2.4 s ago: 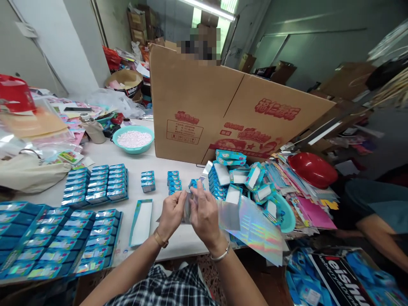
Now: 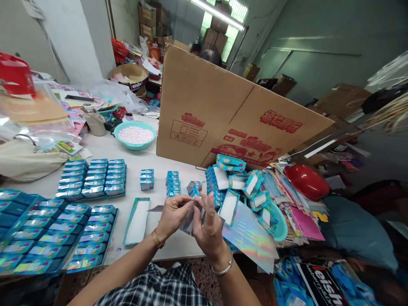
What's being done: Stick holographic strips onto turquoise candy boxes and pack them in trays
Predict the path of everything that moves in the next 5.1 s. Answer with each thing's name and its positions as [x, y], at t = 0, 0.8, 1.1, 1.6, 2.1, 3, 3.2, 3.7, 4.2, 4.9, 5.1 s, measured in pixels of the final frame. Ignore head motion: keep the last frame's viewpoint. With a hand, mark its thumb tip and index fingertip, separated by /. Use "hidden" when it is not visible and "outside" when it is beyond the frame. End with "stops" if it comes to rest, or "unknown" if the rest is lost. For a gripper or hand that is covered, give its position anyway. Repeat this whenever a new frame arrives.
holographic sticker sheet: [186, 221] [186, 219] [188, 221] [188, 222] [186, 221] [169, 264] [166, 262] [167, 248] stops
holographic strip: [198, 186] [196, 185] [196, 185] [195, 184] [192, 185] [191, 175] [188, 175] [178, 174] [178, 177] [180, 179] [182, 177]
holographic strip: hidden hidden hidden hidden hidden [200, 186] [194, 186] [186, 181] [184, 185] stops
holographic strip: hidden hidden hidden hidden [195, 199] [189, 197] [183, 193] [174, 195] stops
left hand: [194, 202]/[197, 203] [194, 197]/[196, 201] [196, 199]/[197, 201] [196, 201]/[195, 204] [193, 198]/[193, 201] [164, 227]/[163, 232] [160, 226]/[160, 224] [166, 186]/[173, 191] [168, 189]/[168, 193] [168, 193]/[168, 197] [166, 192]/[165, 192]
right hand: [197, 210]/[210, 197] [197, 208]/[208, 196] [198, 210]/[211, 196] [200, 206]/[219, 189] [195, 210]/[208, 196] [193, 188]/[208, 171] [187, 185]/[204, 171] [179, 184]/[194, 172] [177, 188]/[185, 177] stops

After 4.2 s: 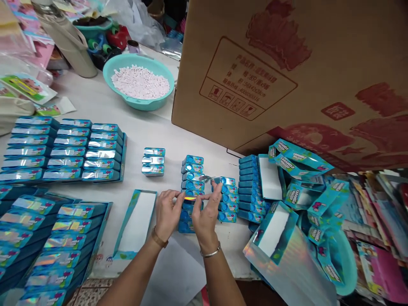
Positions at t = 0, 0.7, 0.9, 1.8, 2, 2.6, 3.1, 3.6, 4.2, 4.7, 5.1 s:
holographic strip: [207, 178] [207, 178] [210, 177] [215, 170] [213, 171] [213, 173] [201, 188] [191, 175] [193, 176] [192, 179] [192, 179]
holographic strip: [212, 187] [207, 186] [209, 187] [190, 189] stops
left hand: [184, 193]/[183, 198] [183, 191]/[182, 195] [180, 189]/[178, 187] [183, 182]/[184, 187] [183, 181]/[184, 185] [180, 179]/[179, 178] [183, 176]/[195, 177] [187, 171]/[187, 175] [187, 172]/[187, 174] [165, 200]/[165, 195] [175, 250]/[173, 228]
right hand: [201, 197]/[221, 184] [197, 192]/[211, 181] [202, 193]/[218, 182] [200, 184]/[220, 178] [201, 184]/[219, 178] [205, 184]/[221, 175] [219, 193]/[212, 189] [201, 174]/[199, 177] [201, 174]/[202, 172] [225, 196]/[225, 189] [209, 272]/[208, 267]

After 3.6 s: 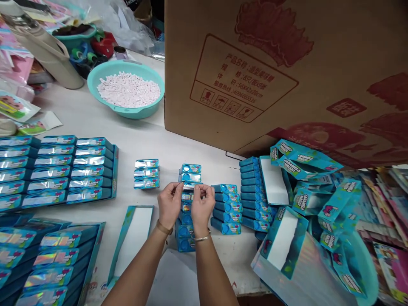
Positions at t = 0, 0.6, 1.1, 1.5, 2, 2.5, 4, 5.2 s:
holographic sticker sheet: [175, 279] [175, 279] [175, 279] outside outside outside outside hidden
holographic strip: [189, 185] [191, 185] [191, 196] stops
left hand: [182, 184]/[184, 188] [184, 183]/[184, 185] [160, 219]/[161, 212] [175, 272]/[173, 246] outside outside unknown
right hand: [198, 186]/[196, 189] [199, 185]/[200, 183] [226, 210]/[226, 201] [215, 295]/[213, 289] outside outside unknown

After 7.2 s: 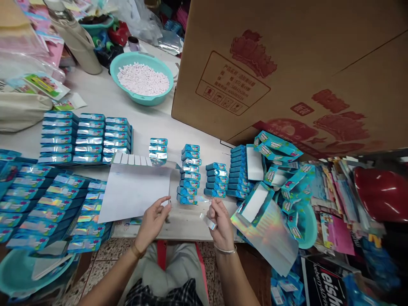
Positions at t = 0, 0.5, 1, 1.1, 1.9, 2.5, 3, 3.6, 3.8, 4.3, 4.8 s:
holographic strip: [204, 201] [187, 194] [190, 185] [192, 186] [187, 184] stops
holographic strip: [167, 211] [172, 219] [175, 206] [174, 206] [172, 203] [174, 198] [175, 194] [183, 191] [183, 192] [185, 192] [188, 191]
holographic strip: [208, 222] [188, 215] [195, 205] [193, 206] [190, 206] [193, 211] [196, 216] [188, 215] [189, 214] [189, 216] [191, 219]
left hand: [172, 205]/[172, 198] [183, 192]/[181, 199] [186, 181]/[183, 189] [186, 182]/[184, 190] [184, 180]/[181, 188] [184, 180]/[181, 188] [172, 176]/[177, 181] [178, 186]/[176, 182] [178, 187]/[176, 182] [179, 186]/[176, 183] [186, 216]/[181, 206]
right hand: [212, 199]/[213, 201] [194, 192]/[194, 195] [205, 181]/[194, 185] [207, 182]/[196, 185] [194, 181]/[194, 188] [193, 180]/[196, 181] [194, 191]/[194, 192] [190, 190]/[190, 198] [191, 190]/[191, 197] [194, 189]/[195, 189] [202, 189]/[202, 192]

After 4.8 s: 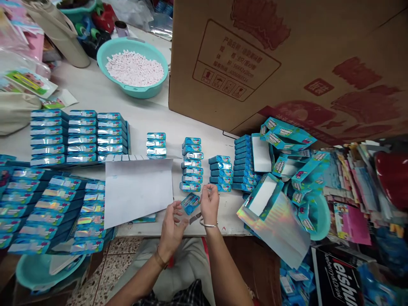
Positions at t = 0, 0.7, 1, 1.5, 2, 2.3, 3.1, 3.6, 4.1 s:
holographic sticker sheet: [138, 189] [138, 189] [138, 189] [138, 189] [138, 189] [138, 189] [125, 207] [128, 218] [153, 211]
holographic strip: [194, 218] [198, 220] [194, 222] [190, 214] [189, 213] [189, 210] hidden hidden [190, 205]
left hand: [188, 215]/[183, 204] [187, 228]/[182, 213] [190, 228]/[193, 230] [185, 223]/[188, 222] [184, 217]/[186, 216] [183, 213]/[184, 211] [151, 215]/[158, 202] [178, 255]/[179, 236] [184, 256]/[192, 206]
right hand: [204, 185]/[205, 188] [206, 202]/[201, 203] [203, 209]/[198, 209] [197, 209]/[189, 201] [196, 207]/[186, 201] [196, 207]/[188, 203] [162, 218]/[152, 213] [182, 236]/[173, 220] [240, 266]/[230, 248]

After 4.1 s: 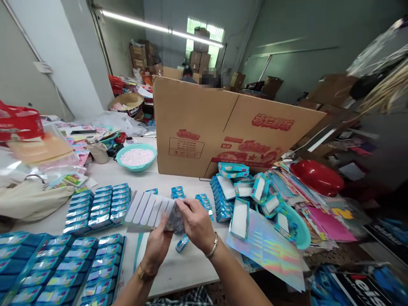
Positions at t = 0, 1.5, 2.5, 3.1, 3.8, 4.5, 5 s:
holographic sticker sheet: [155, 212] [165, 198] [161, 195] [129, 222] stops
holographic strip: hidden hidden [177, 198] [185, 194] [178, 194] [174, 190] [175, 193]
holographic strip: hidden [195, 191] [195, 196] [193, 191] [187, 189] [178, 182] [179, 184]
left hand: [166, 212]/[169, 203] [181, 199]/[188, 195] [168, 192]/[171, 187] [159, 220]/[164, 222] [176, 196]/[176, 198] [171, 191]/[170, 192] [172, 194]/[172, 195]
right hand: [185, 213]/[176, 200] [203, 200]/[199, 191] [187, 208]/[179, 206] [189, 191]/[190, 195] [183, 186]/[185, 191] [179, 188]/[182, 183] [179, 191]/[181, 185]

